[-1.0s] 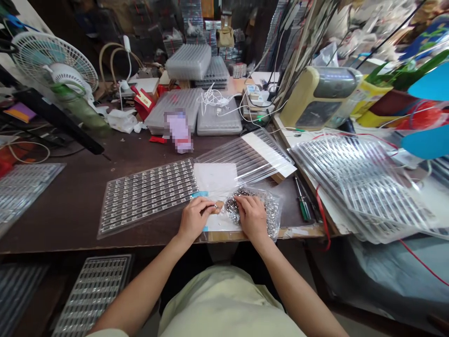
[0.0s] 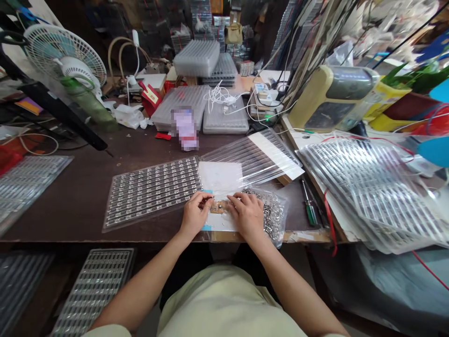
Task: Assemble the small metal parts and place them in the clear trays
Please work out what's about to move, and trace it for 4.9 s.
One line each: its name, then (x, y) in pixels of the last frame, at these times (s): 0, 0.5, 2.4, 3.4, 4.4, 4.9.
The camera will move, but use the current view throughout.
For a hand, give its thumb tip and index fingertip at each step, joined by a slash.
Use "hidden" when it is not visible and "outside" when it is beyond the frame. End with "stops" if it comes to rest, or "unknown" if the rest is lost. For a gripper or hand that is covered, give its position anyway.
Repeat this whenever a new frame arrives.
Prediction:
clear tray filled with metal parts: (154, 192) (154, 192) (154, 192) (150, 197) (82, 328) (69, 312)
clear ribbed tray lid: (379, 187) (379, 187) (336, 169) (135, 197) outside (47, 316)
small metal part: (211, 198) (227, 204) hidden hidden hidden hidden
left hand: (211, 198)/(213, 198) (227, 205)/(230, 203) (144, 210)/(147, 179) (94, 209)/(98, 200) outside outside
right hand: (227, 205)/(227, 197) (241, 204)/(240, 203) (427, 220)/(404, 191) (181, 177)/(184, 170) (104, 267)/(102, 260) (86, 262)/(94, 254)

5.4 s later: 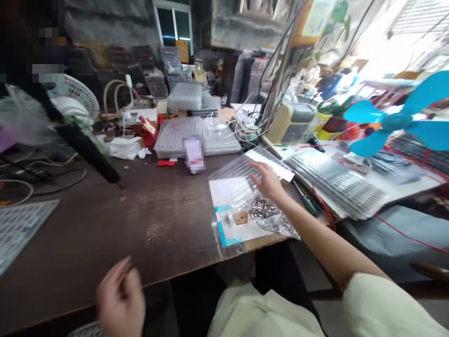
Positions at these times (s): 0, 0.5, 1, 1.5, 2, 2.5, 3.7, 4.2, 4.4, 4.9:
clear ribbed plastic tray: (244, 175) (211, 192) (199, 210) (210, 205) stops
white-topped wooden block: (271, 167) (271, 167) (269, 171) (279, 172) (280, 181) stops
clear tray filled with metal parts: (333, 180) (333, 180) (333, 180) (333, 180) (335, 183) (335, 181) (263, 169) (255, 170) (252, 171) (251, 172)
clear ribbed tray lid: (333, 178) (333, 178) (333, 178) (333, 178) (335, 182) (334, 180) (260, 167) (253, 169) (250, 170) (248, 172)
left hand: (168, 241)/(165, 232) (182, 208)/(167, 200) (211, 219)/(208, 206) (290, 164)/(287, 161) (313, 154)/(299, 154) (313, 155)/(303, 152) (238, 172)/(232, 178) (231, 186)/(223, 187) (230, 194)/(223, 185) (231, 197)/(220, 186)
right hand: (246, 177)/(241, 171) (250, 184)/(250, 175) (270, 183)/(269, 171) (399, 207)/(417, 203) (392, 207)/(388, 203) (384, 204)/(387, 202) (298, 164)/(295, 155) (285, 158)/(280, 152) (281, 158)/(275, 150) (279, 157)/(273, 151)

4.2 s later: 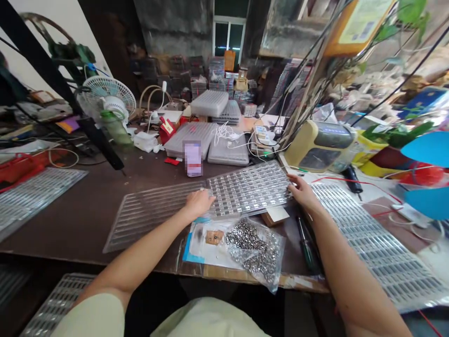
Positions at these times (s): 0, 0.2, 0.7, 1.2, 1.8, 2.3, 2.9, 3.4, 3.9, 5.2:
clear tray filled with metal parts: (248, 189) (244, 190) (243, 190) (242, 190) (235, 188) (239, 190) stops
clear ribbed tray lid: (248, 187) (244, 188) (243, 189) (243, 189) (237, 187) (279, 201) (383, 236) (367, 234) stops
left hand: (213, 198)/(208, 197) (209, 206)/(208, 194) (208, 209)/(204, 195) (203, 211)/(203, 195) (196, 212)/(197, 196) (194, 209)/(195, 194) (197, 182)/(199, 182) (198, 181)/(200, 181) (200, 184)/(200, 184) (192, 186)/(193, 185)
right hand: (287, 185)/(285, 176) (283, 183)/(280, 173) (281, 182)/(279, 173) (280, 182)/(278, 172) (271, 176)/(273, 172) unknown

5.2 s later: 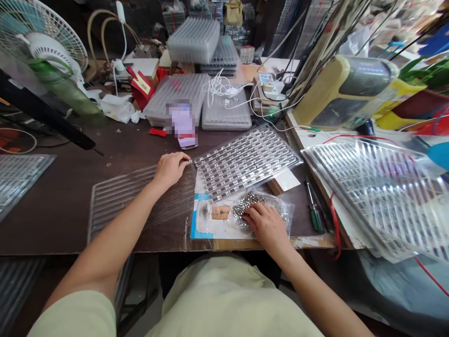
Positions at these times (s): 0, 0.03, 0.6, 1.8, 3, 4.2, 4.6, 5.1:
small metal part: (191, 161) (189, 162) (206, 212) (223, 213) (221, 209) (231, 213) (175, 165) (175, 165)
left hand: (189, 162)/(190, 160) (188, 164)/(190, 161) (202, 212)/(206, 209) (221, 214)/(223, 210) (218, 209)/(220, 207) (231, 214)/(233, 212) (187, 166)/(188, 164) (189, 160)/(191, 159)
right hand: (246, 215)/(246, 213) (246, 214)/(246, 214) (248, 213)/(241, 209) (241, 211)/(241, 211) (226, 213)/(226, 212) (242, 209)/(240, 206) (221, 212)/(222, 212) (236, 211)/(235, 205)

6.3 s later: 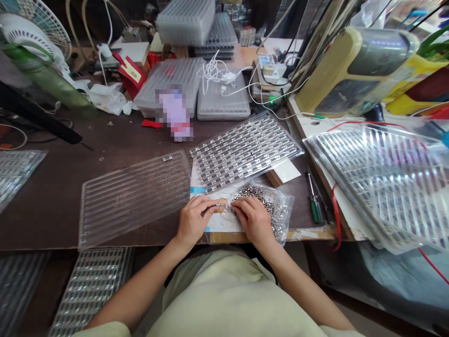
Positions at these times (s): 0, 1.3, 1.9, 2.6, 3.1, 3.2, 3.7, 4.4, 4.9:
small metal part: (217, 205) (228, 206) (217, 195) (183, 174) (159, 160) stops
small metal part: hidden hidden hidden (193, 150) (203, 178) (208, 192) (218, 204) (213, 200) (228, 206)
left hand: (217, 206)/(219, 203) (228, 207)/(230, 202) (215, 192)/(217, 189) (190, 150)/(191, 150) (199, 178)/(208, 174) (206, 194)/(213, 190) (221, 207)/(221, 204) (213, 201)/(213, 199) (229, 207)/(230, 203)
right hand: (235, 206)/(231, 206) (233, 209)/(236, 210) (235, 206)/(230, 204) (217, 205)/(214, 203) (241, 206)/(241, 202) (242, 205)/(241, 205) (243, 206)/(236, 204) (216, 204)/(215, 201) (240, 204)/(240, 204)

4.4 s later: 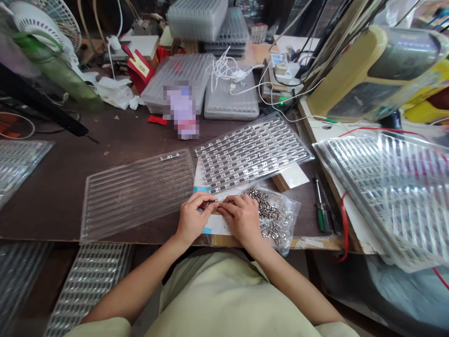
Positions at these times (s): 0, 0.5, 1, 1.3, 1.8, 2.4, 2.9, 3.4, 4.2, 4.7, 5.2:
small metal part: (217, 202) (232, 209) (232, 210) (180, 156) hidden hidden (155, 161) stops
small metal part: hidden hidden hidden hidden (195, 150) (193, 151) (213, 203) (221, 207) (214, 201) (224, 201) (231, 208)
left hand: (216, 203)/(216, 201) (232, 210)/(234, 207) (231, 209)/(233, 209) (192, 156)/(192, 156) (192, 151)/(193, 150) (195, 152)/(196, 150) (213, 205)/(216, 202) (221, 208)/(226, 204) (214, 202)/(216, 198) (223, 204)/(226, 201) (230, 209)/(233, 207)
right hand: (219, 206)/(218, 203) (243, 208)/(244, 208) (244, 208)/(245, 211) (245, 208)/(240, 208) (222, 204)/(223, 205) (219, 207)/(217, 206) (236, 212)/(235, 208) (245, 210)/(240, 211) (218, 206)/(219, 205) (247, 208)/(245, 204) (250, 208)/(246, 205)

